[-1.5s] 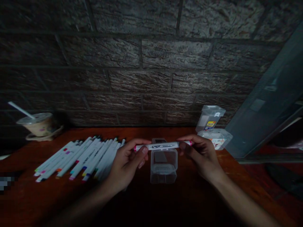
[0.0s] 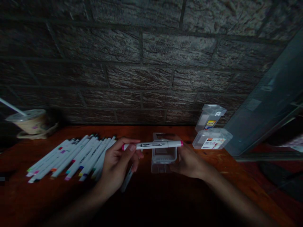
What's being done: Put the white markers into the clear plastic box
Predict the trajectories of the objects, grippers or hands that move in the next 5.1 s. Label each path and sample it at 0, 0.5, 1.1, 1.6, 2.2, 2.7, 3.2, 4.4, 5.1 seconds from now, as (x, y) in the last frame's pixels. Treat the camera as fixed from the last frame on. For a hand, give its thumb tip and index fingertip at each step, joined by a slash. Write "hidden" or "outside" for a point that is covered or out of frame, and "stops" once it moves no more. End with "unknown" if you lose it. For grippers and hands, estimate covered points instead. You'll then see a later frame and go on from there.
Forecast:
white marker with pink ends: (153, 145) (153, 146) (153, 146) (159, 150) (156, 145) (129, 198) (139, 203) (137, 183) (169, 148)
left hand: (135, 145)/(138, 143) (135, 146)/(138, 143) (136, 145)/(140, 143) (145, 148)/(147, 147) (134, 144)/(142, 143) (148, 158)/(134, 170) (154, 164)/(144, 174) (145, 152)/(139, 162) (149, 150)/(146, 151)
right hand: (168, 165)/(162, 141) (166, 165)/(161, 139) (170, 165)/(173, 126) (173, 153)/(170, 149) (188, 140)/(177, 140) (165, 168)/(169, 129) (168, 164)/(163, 138) (170, 160)/(169, 134) (186, 156)/(184, 148)

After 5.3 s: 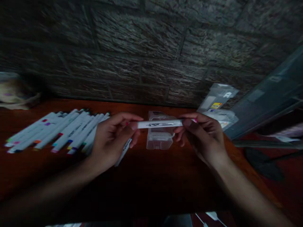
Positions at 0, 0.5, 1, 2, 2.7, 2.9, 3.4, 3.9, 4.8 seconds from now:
white marker with pink ends: (163, 124) (160, 128) (160, 128) (159, 132) (158, 128) (159, 127) (157, 122) (159, 122) (159, 130)
left hand: (138, 124)/(141, 123) (144, 127)/(145, 123) (138, 124)/(142, 125) (146, 126)/(140, 133) (144, 128)/(143, 124) (140, 125)/(141, 122) (134, 119)/(139, 117) (125, 118)/(138, 114) (142, 129)/(145, 127)
right hand: (182, 117)/(178, 115) (177, 131)/(175, 122) (185, 124)/(176, 123) (174, 132)/(175, 132) (174, 133)/(174, 126) (180, 128)/(176, 125) (188, 121)/(184, 122) (194, 118)/(185, 118) (178, 128)/(179, 129)

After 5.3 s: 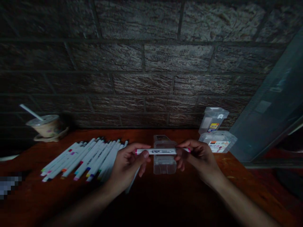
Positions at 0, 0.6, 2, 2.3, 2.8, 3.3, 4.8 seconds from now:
left hand: (149, 151)/(150, 149) (147, 151)/(148, 151) (137, 147)/(147, 142) (138, 145)/(148, 142) (149, 150)/(151, 148) (151, 157)/(151, 153) (141, 150)/(149, 146)
right hand: (177, 151)/(176, 150) (176, 151)/(175, 151) (185, 145)/(175, 141) (185, 144)/(174, 141) (175, 153)/(173, 148) (172, 157)/(174, 153) (180, 148)/(174, 146)

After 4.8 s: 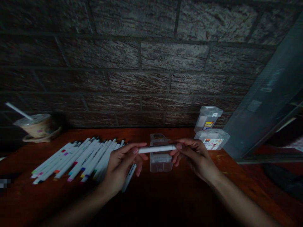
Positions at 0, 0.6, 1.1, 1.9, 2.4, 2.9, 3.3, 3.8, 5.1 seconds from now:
left hand: (139, 148)/(146, 144) (132, 145)/(144, 142) (131, 146)/(143, 142) (147, 153)/(149, 150) (146, 153)/(149, 150) (135, 147)/(144, 145) (132, 148)/(143, 146) (135, 150)/(144, 144) (144, 151)/(146, 150)
right hand: (177, 145)/(171, 144) (180, 142)/(170, 140) (180, 142)/(170, 142) (169, 153)/(168, 151) (172, 151)/(169, 150) (181, 143)/(172, 141) (181, 142)/(172, 141) (181, 139)/(171, 139) (170, 154)/(169, 150)

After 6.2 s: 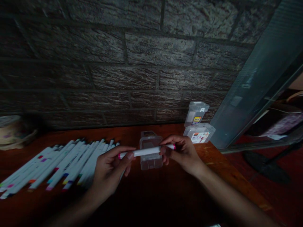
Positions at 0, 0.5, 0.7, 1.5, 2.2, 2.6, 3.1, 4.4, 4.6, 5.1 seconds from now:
white marker with pink ends: (147, 151) (148, 152) (147, 151) (147, 147) (144, 144) (144, 144) (145, 145) (148, 149) (148, 149) (145, 147)
left hand: (132, 152)/(135, 150) (134, 153)/(136, 150) (135, 154)/(136, 151) (129, 148)/(132, 146) (122, 146)/(129, 141) (119, 145)/(129, 140) (118, 146)/(129, 141) (136, 153)/(135, 151) (135, 151)/(135, 149) (128, 147)/(133, 145)
right hand: (159, 151)/(160, 148) (159, 151)/(159, 147) (158, 151)/(159, 148) (164, 143)/(163, 142) (168, 137)/(161, 137) (169, 136)/(161, 136) (168, 135)/(162, 137) (157, 151)/(159, 145) (159, 147)/(159, 145) (164, 141)/(162, 141)

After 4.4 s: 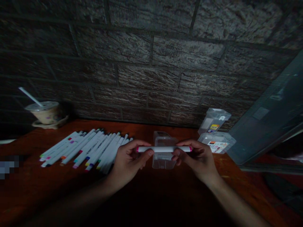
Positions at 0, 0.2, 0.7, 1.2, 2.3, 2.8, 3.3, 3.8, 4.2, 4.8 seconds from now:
white marker with pink ends: (164, 149) (164, 148) (162, 146) (162, 145) (164, 145) (164, 144) (162, 145) (161, 148) (163, 149) (160, 143)
left hand: (153, 150)/(151, 148) (152, 149)/(151, 147) (146, 143)/(151, 142) (141, 142)/(148, 139) (142, 143)/(148, 141) (146, 142)/(150, 140) (148, 144)/(149, 140) (152, 148)/(149, 146) (152, 145)/(150, 145) (146, 141)/(149, 139)
right hand: (174, 152)/(176, 147) (176, 149)/(176, 147) (182, 144)/(179, 144) (185, 142)/(180, 143) (190, 137)/(179, 139) (187, 140)/(177, 142) (177, 145)/(173, 142) (172, 150)/(173, 148) (173, 149)/(173, 149) (179, 143)/(174, 143)

